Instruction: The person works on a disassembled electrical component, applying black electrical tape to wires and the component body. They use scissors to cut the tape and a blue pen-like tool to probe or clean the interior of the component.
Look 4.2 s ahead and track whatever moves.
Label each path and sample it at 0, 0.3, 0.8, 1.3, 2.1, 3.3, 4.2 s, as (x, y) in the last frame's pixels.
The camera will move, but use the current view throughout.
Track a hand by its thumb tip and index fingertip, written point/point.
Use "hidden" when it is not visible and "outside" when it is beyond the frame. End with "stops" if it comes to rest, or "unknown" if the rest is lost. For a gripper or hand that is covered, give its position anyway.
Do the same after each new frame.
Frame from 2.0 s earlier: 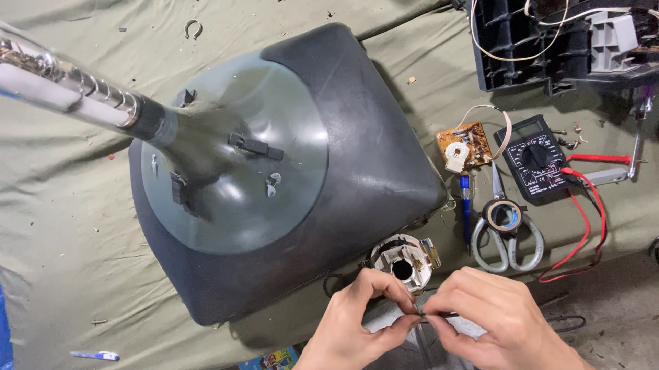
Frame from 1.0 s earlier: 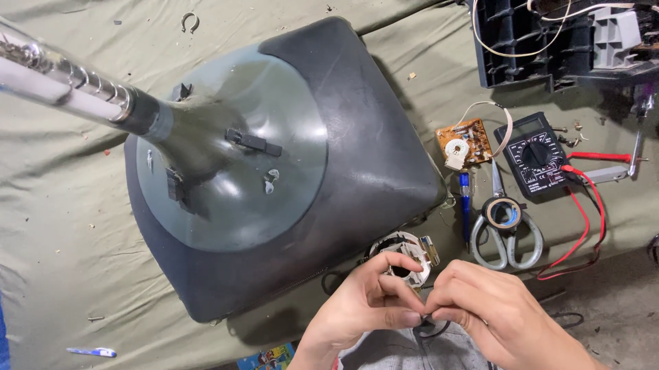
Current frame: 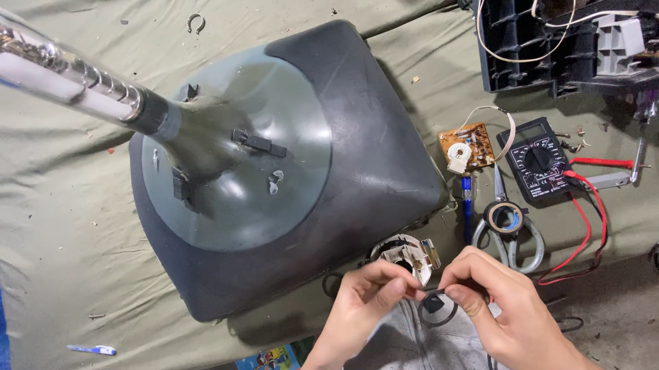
black plastic ring with tabs: (438, 308) (440, 308) (438, 293) (444, 295) (445, 302) outside outside
left hand: (405, 283)/(416, 286) (419, 302)/(420, 302) (413, 296)/(415, 293) (426, 308)/(395, 288) (428, 317)/(419, 301) outside outside
right hand: (451, 286)/(446, 295) (451, 286)/(447, 295) (431, 308)/(430, 290) (442, 302)/(449, 300) (440, 302)/(444, 300) outside outside

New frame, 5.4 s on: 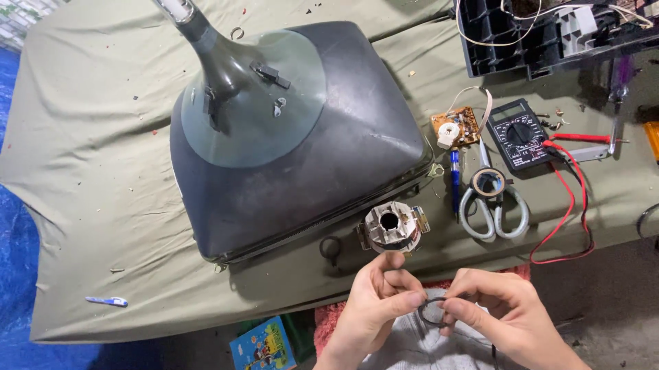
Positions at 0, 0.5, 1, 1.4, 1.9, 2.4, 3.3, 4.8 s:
black plastic ring with tabs: (436, 311) (426, 313) (415, 305) (402, 299) (395, 298) (399, 302) (400, 292) (399, 300)
left hand: (420, 296)/(404, 265) (409, 302)/(391, 271) (389, 312)/(402, 266) (387, 304)/(398, 262) (384, 295)/(367, 273) (391, 282)/(364, 298) (352, 284)/(353, 265) (381, 294)/(405, 268)
right hand: (449, 306)/(447, 318) (436, 304)/(433, 312) (430, 304)/(421, 307) (415, 297)/(407, 298) (405, 295)/(402, 298) (411, 286)/(419, 304) (409, 286)/(406, 294) (407, 284)/(408, 296)

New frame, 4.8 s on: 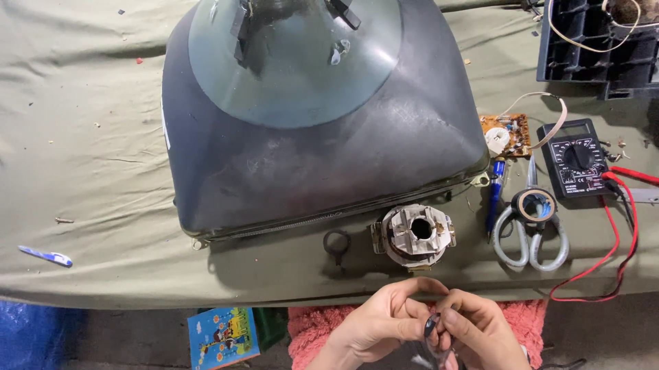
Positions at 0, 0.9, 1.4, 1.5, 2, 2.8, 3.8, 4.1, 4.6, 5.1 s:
black plastic ring with tabs: (433, 332) (433, 330) (437, 322) (438, 323) (436, 323) (428, 341) (443, 330) (433, 332) (436, 320) (444, 316)
left hand: (424, 328)/(446, 294) (418, 323)/(426, 291) (428, 314)/(387, 294) (431, 312)/(397, 307) (422, 312)/(430, 308) (415, 336)/(419, 345) (406, 310)/(409, 304) (416, 327)/(427, 302) (419, 331)/(399, 323) (419, 318)/(413, 288)
right hand: (443, 313)/(439, 326) (444, 316)/(445, 332) (443, 316)/(441, 328) (445, 310)/(443, 322) (451, 313)/(446, 322) (436, 325)/(426, 335) (456, 318)/(451, 323) (446, 320)/(440, 321) (454, 339)/(437, 321) (445, 329)/(467, 316)

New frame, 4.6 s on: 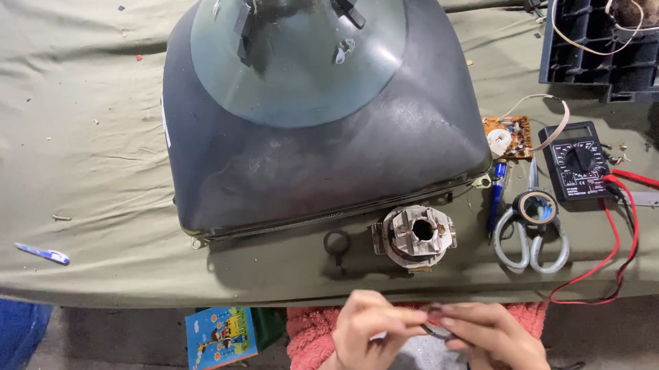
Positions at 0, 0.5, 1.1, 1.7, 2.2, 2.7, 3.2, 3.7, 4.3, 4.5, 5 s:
black plastic ring with tabs: (439, 322) (447, 318) (430, 310) (432, 334) (430, 328) (435, 325) (445, 321) (445, 324) (444, 326) (445, 327) (458, 320)
left hand: (422, 333)/(401, 325) (421, 320)/(415, 289) (415, 308)/(404, 287) (416, 326)/(409, 309) (419, 329)/(404, 314) (421, 317)/(403, 300) (436, 327)/(413, 298) (431, 325)/(411, 301) (432, 323)/(408, 316) (436, 324)/(409, 317) (445, 325)/(429, 299)
right hand: (456, 341)/(439, 323) (446, 330)/(469, 318) (430, 317)/(429, 312) (440, 323)/(440, 329) (435, 329)/(446, 345) (443, 318)/(450, 329) (453, 319)/(456, 319) (450, 325)/(451, 320) (449, 325)/(446, 320) (449, 323)/(448, 320) (481, 352)/(464, 335)

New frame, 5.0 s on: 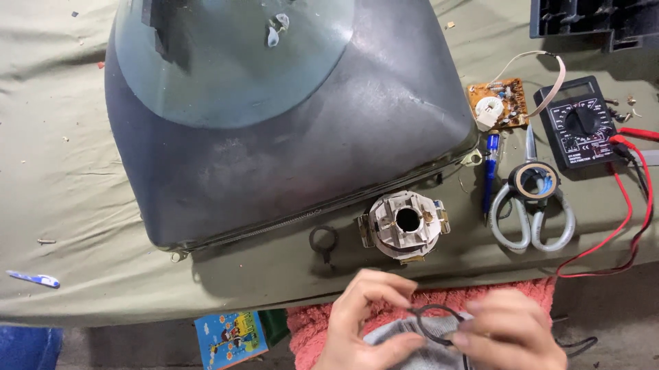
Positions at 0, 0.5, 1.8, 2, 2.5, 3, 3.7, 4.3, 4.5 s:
black plastic ring with tabs: (441, 324) (437, 312) (409, 219) (408, 222) (409, 226) stops
left hand: (422, 335)/(406, 304) (425, 330)/(428, 325) (375, 227)/(385, 201) (376, 227)/(384, 201) (382, 218)/(385, 199) (385, 210)/(392, 199) (384, 207)/(390, 202) (381, 214)/(391, 205) (381, 220)/(388, 206)
right hand: (469, 356)/(452, 337) (458, 338)/(439, 339) (405, 228)/(429, 191) (399, 232)/(425, 193) (404, 237)/(423, 197) (407, 239)/(427, 209) (405, 245)/(426, 203) (415, 243)/(422, 198) (414, 245)/(415, 197)

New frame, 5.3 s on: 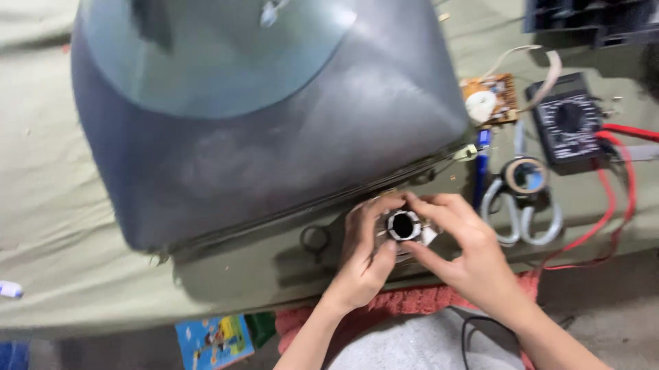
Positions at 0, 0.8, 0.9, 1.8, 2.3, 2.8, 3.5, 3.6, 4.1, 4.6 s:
blue pen-like tester screwdriver: (482, 164) (485, 141) (483, 156) (481, 249) (467, 259) (467, 237) (441, 305) (456, 304) (476, 297) (498, 256)
left hand: (391, 242)/(397, 205) (426, 239)/(419, 209) (423, 235)/(418, 208) (390, 252)/(381, 205) (390, 252)/(380, 203) (393, 250)/(384, 204) (382, 235)/(391, 203) (383, 238)/(391, 205) (382, 237)/(393, 208) (398, 226)/(413, 204)
right hand: (406, 243)/(407, 199) (485, 183)/(483, 144) (472, 181)/(487, 153) (438, 249)/(474, 238) (419, 253)/(438, 254) (420, 240)/(457, 223) (429, 296)/(417, 262) (444, 287)/(423, 264) (437, 280)/(478, 279) (460, 253)/(461, 245)

